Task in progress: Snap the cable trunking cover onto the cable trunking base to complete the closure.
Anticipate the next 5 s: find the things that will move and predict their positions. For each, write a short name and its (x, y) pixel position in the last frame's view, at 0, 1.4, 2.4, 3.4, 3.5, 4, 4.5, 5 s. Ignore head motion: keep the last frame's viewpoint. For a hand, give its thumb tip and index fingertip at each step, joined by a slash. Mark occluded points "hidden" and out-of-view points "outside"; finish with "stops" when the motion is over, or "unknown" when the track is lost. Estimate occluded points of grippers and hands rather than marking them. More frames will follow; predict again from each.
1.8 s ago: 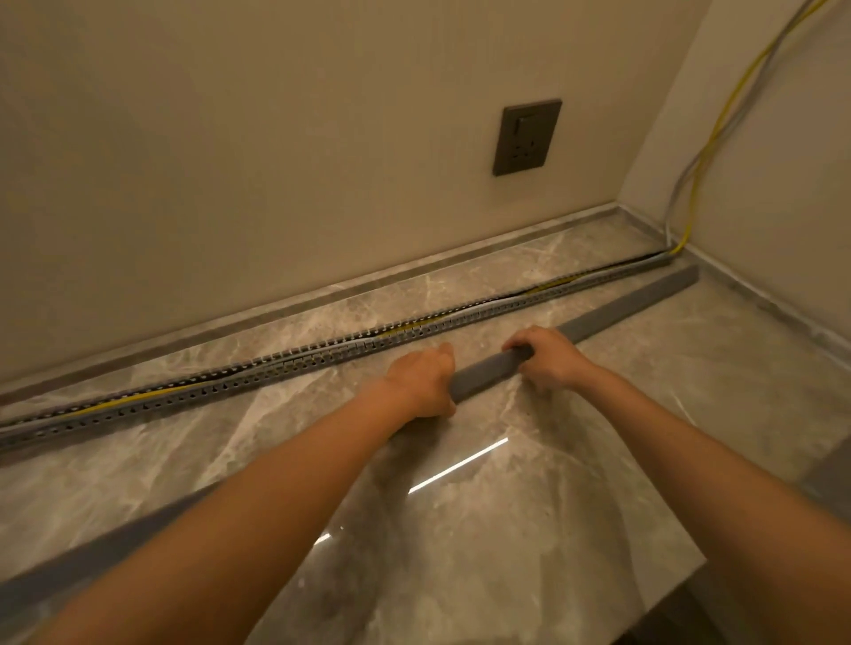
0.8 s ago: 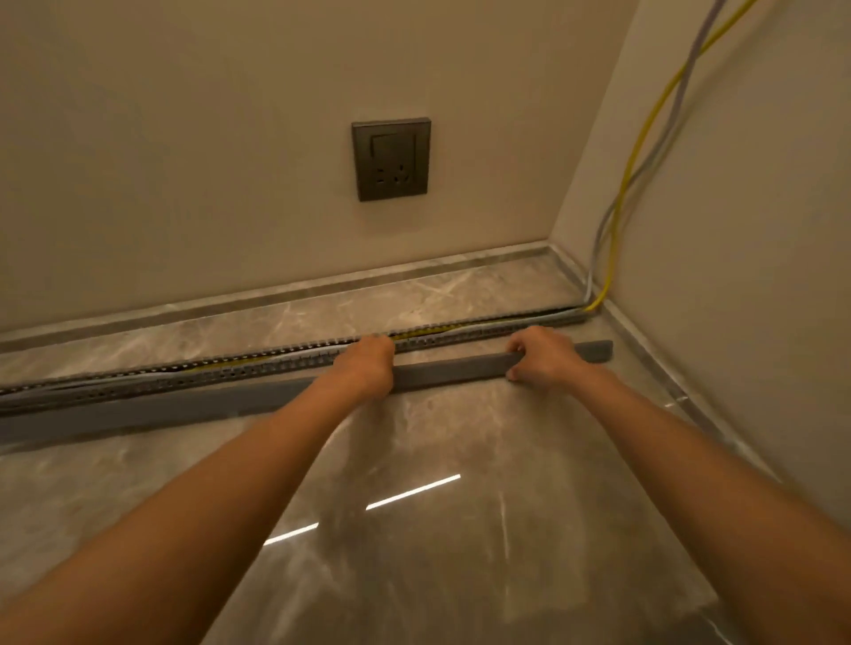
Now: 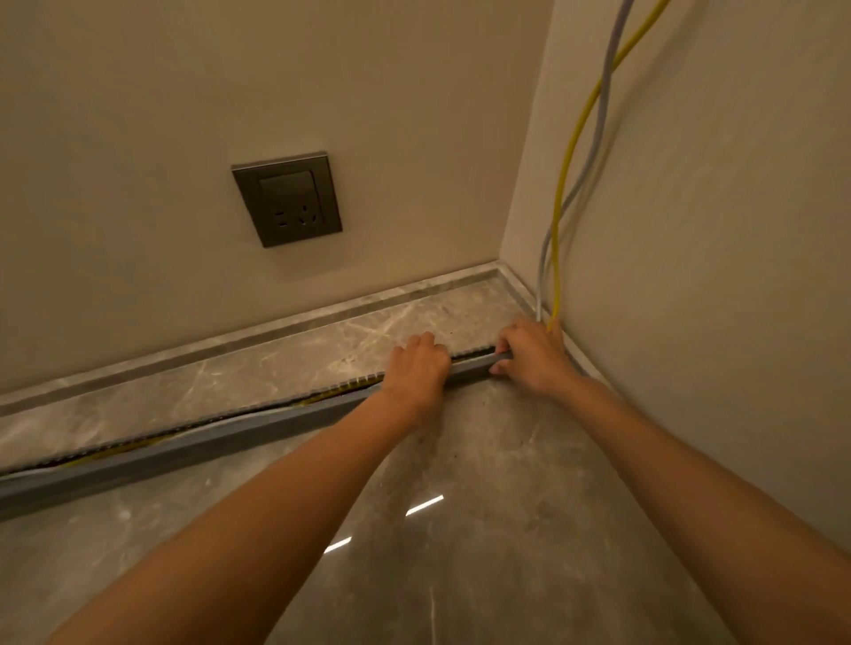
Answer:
gray cable trunking cover: (73, 483) (122, 473) (156, 464) (156, 468) (160, 462) (194, 440) (162, 447) (105, 481)
slotted gray cable trunking base with cables: (80, 460) (102, 455) (125, 449) (130, 451) (137, 448) (156, 468) (117, 471) (80, 457)
left hand: (435, 371)/(439, 348) (481, 367)/(472, 351) (505, 370)/(503, 351) (504, 371)/(497, 357) (501, 376)/(495, 354) (503, 366)/(496, 350) (485, 357)/(476, 343) (434, 392)/(424, 376)
right hand: (490, 362)/(497, 348) (525, 376)/(513, 353) (534, 374)/(530, 356) (537, 377)/(529, 362) (544, 375)/(526, 350) (539, 366)/(521, 334) (524, 349)/(518, 331) (501, 373)/(506, 353)

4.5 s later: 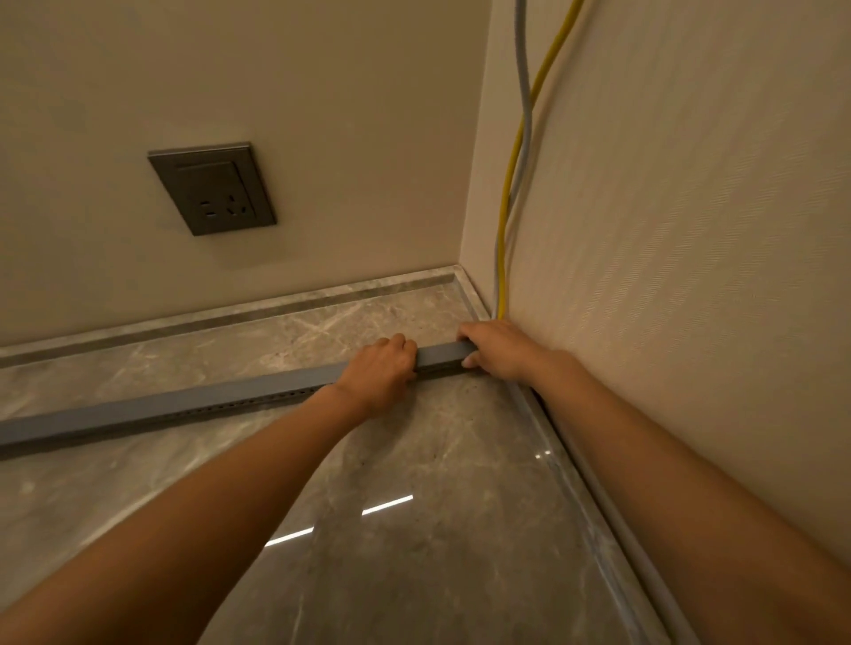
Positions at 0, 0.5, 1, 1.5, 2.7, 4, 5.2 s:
gray cable trunking cover: (47, 428) outside outside outside outside (3, 452) (10, 442)
slotted gray cable trunking base with cables: (49, 444) outside outside outside outside (0, 430) (8, 424)
left hand: (416, 364)/(412, 348) (356, 396)/(352, 379) (348, 401)/(346, 385) (296, 418)/(290, 403) (258, 422)/(253, 402) (199, 413)/(193, 394) (118, 416)/(125, 396)
right hand: (460, 360)/(459, 340) (430, 382)/(442, 362) (376, 405)/(376, 385) (375, 400)/(379, 394) (289, 417)/(297, 389) (226, 411)/(235, 390) (140, 423)/(154, 402)

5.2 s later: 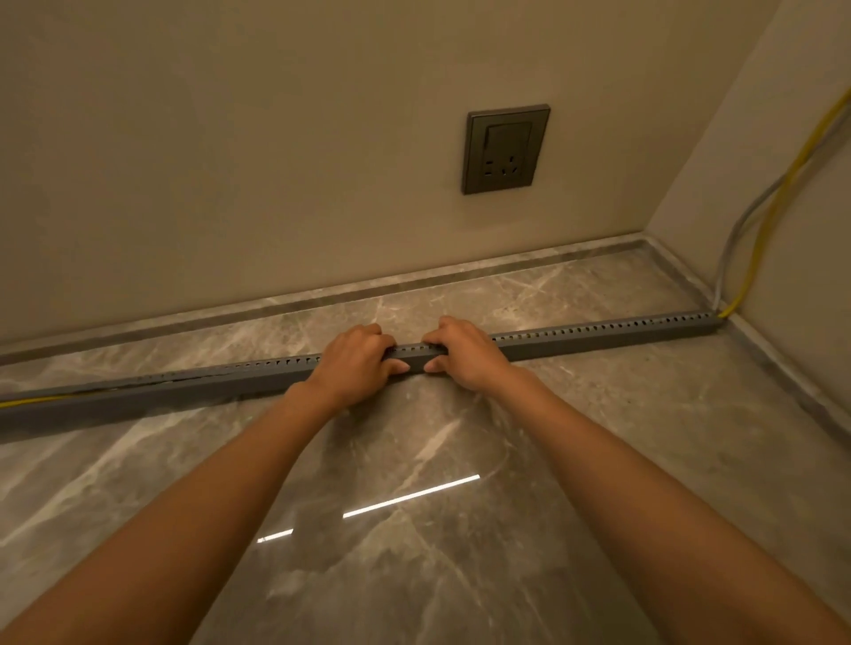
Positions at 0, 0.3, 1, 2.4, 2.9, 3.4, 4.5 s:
gray cable trunking cover: (319, 375) (322, 374) (322, 376) (319, 379) (355, 376) (363, 379) (276, 388)
slotted gray cable trunking base with cables: (316, 359) (321, 359) (322, 362) (318, 363) (352, 361) (360, 363) (276, 372)
left hand: (408, 355)/(396, 340) (328, 368)/(321, 350) (317, 377)/(311, 361) (226, 394)/(234, 373) (166, 403)/(173, 384) (156, 413)/(168, 395) (51, 420)/(47, 406)
right hand: (424, 362)/(422, 346) (370, 367)/(381, 352) (342, 378)/(351, 358) (249, 392)/(263, 374) (194, 394)/(210, 376) (173, 402)/(185, 386) (89, 418)/(113, 409)

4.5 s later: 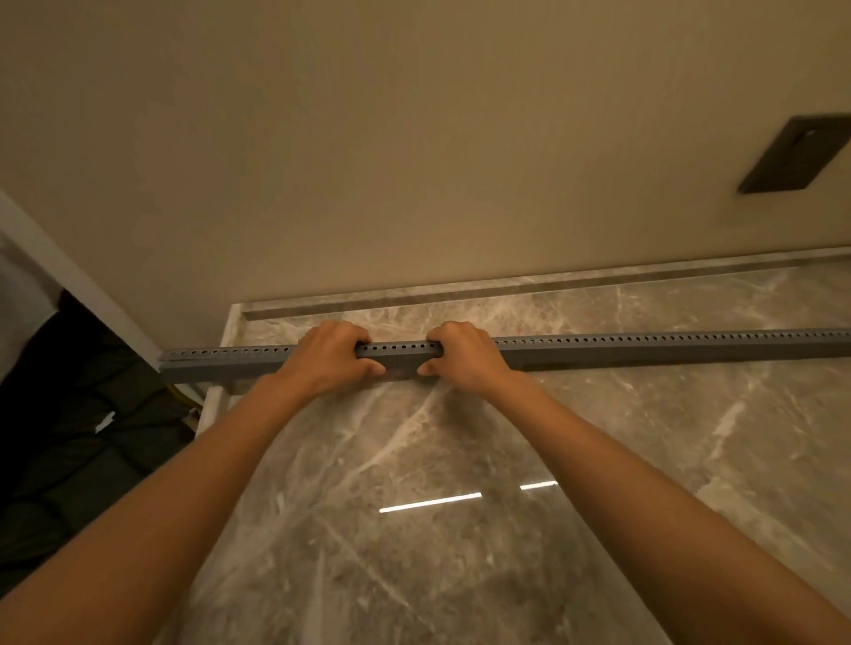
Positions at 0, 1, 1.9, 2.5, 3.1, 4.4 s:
gray cable trunking cover: (605, 355) (564, 356) (542, 356) (529, 357) (534, 356) (566, 335)
slotted gray cable trunking base with cables: (605, 340) (564, 340) (541, 341) (528, 344) (533, 343) (564, 348)
left hand: (385, 364)/(368, 353) (325, 356)/(314, 346) (259, 358)/(255, 340) (219, 371)/(220, 348) (212, 367)/(213, 349) (564, 342)/(569, 327)
right hand: (417, 366)/(434, 360) (351, 362)/(371, 354) (292, 361)/(307, 349) (269, 363)/(284, 363) (293, 364)/(296, 345) (669, 348)/(661, 324)

